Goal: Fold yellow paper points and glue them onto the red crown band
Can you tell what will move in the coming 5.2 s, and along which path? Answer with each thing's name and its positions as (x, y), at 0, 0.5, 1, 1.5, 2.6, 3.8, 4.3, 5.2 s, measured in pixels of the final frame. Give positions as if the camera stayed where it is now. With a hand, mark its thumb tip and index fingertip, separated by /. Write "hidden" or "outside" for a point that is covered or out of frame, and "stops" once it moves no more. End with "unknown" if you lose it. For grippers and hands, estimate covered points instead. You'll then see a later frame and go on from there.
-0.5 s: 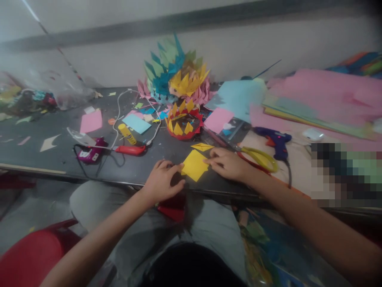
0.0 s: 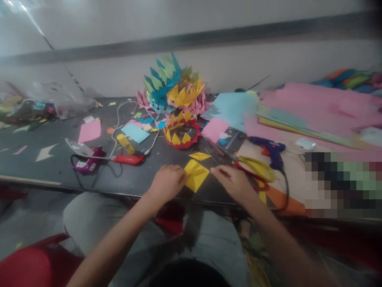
left hand: (185, 176)/(183, 179) (190, 179)/(185, 185) (188, 174)/(185, 177) (189, 182)/(189, 181) (189, 186)/(192, 181) (191, 205)/(190, 183) (199, 200)/(190, 185) (188, 178)/(185, 180)
right hand: (210, 170)/(211, 178) (203, 173)/(205, 182) (198, 173)/(199, 177) (202, 184)/(193, 182) (201, 183)/(193, 180) (195, 178)/(191, 173) (203, 184)/(207, 187) (200, 175)/(201, 175)

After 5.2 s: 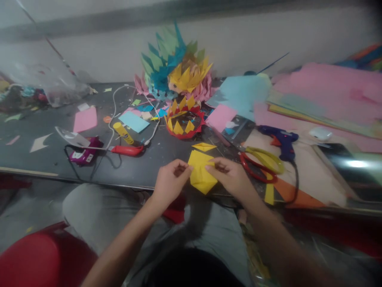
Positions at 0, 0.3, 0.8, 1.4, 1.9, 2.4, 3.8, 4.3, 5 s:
left hand: (192, 169)/(189, 171) (189, 166)/(188, 168) (191, 174)/(193, 172) (191, 175)/(192, 175) (191, 176)/(192, 175) (192, 176)/(193, 174) (189, 197)/(190, 177) (194, 165)/(197, 164) (191, 167)/(192, 169)
right hand: (206, 166)/(206, 166) (204, 165)/(203, 167) (207, 171)/(199, 171) (206, 171)/(198, 171) (205, 172)/(198, 172) (205, 171)/(197, 171) (201, 166)/(194, 161) (207, 179)/(212, 178) (200, 168)/(196, 168)

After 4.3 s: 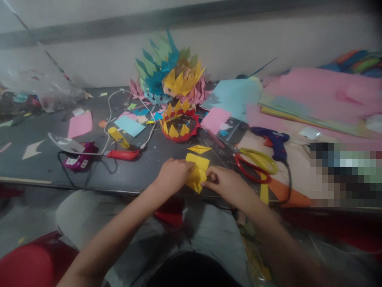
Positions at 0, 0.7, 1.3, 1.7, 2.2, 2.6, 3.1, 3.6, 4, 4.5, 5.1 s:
left hand: (190, 168)/(193, 167) (187, 170)/(189, 171) (185, 171)/(185, 173) (185, 172)/(185, 172) (189, 170)/(185, 170) (186, 170)/(185, 172) (184, 170)/(185, 172) (184, 171)/(187, 171) (184, 171)/(186, 172) (185, 170)/(185, 171) (185, 168)/(189, 170)
right hand: (203, 181)/(208, 180) (195, 170)/(192, 170) (197, 172)/(191, 173) (197, 172)/(192, 172) (193, 169)/(193, 170) (194, 169)/(191, 169) (195, 170)/(191, 170) (199, 172)/(192, 173) (198, 172)/(191, 173) (194, 166)/(192, 167) (199, 172)/(194, 172)

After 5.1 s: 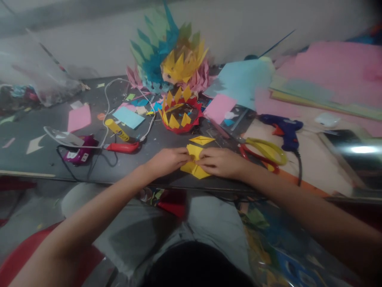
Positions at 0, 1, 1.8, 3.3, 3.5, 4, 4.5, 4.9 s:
left hand: (186, 161)/(191, 163) (189, 173)/(194, 164) (189, 178)/(197, 165) (196, 174)/(196, 173) (198, 172)/(195, 172) (194, 169)/(197, 169) (193, 171)/(194, 171) (197, 173)/(193, 172)
right hand: (201, 164)/(196, 165) (201, 165)/(196, 166) (208, 161)/(200, 162) (209, 177)/(206, 166) (209, 173)/(204, 165) (208, 172)/(201, 171) (200, 177)/(196, 169) (201, 173)/(198, 170)

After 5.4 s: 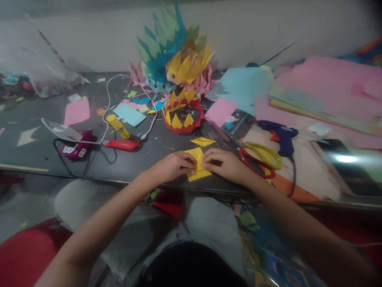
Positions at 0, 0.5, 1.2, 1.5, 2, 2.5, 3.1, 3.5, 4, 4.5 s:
left hand: (195, 171)/(197, 173) (193, 175)/(193, 176) (197, 187)/(196, 175) (201, 192)/(199, 171) (197, 189)/(198, 171) (189, 178)/(193, 178) (204, 161)/(203, 156) (211, 161)/(206, 155) (191, 166)/(193, 169) (190, 168)/(192, 169)
right hand: (201, 165)/(202, 167) (199, 162)/(203, 165) (200, 162)/(203, 165) (199, 164)/(207, 164) (203, 163)/(210, 162) (210, 164)/(211, 162) (209, 159)/(210, 153) (208, 157)/(202, 149) (199, 164)/(197, 166) (206, 163)/(197, 167)

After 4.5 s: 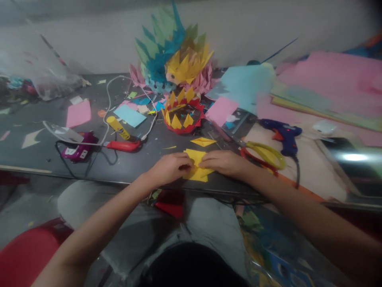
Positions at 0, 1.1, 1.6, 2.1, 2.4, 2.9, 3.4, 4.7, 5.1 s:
left hand: (190, 168)/(193, 170) (189, 176)/(188, 175) (194, 175)/(195, 167) (203, 172)/(196, 169) (201, 174)/(200, 172) (198, 173)/(199, 173) (194, 180)/(190, 180) (200, 185)/(196, 179) (201, 187)/(200, 177)
right hand: (206, 163)/(197, 168) (205, 166)/(197, 168) (211, 178)/(205, 174) (210, 176)/(206, 172) (212, 173)/(207, 175) (207, 168)/(207, 170) stops

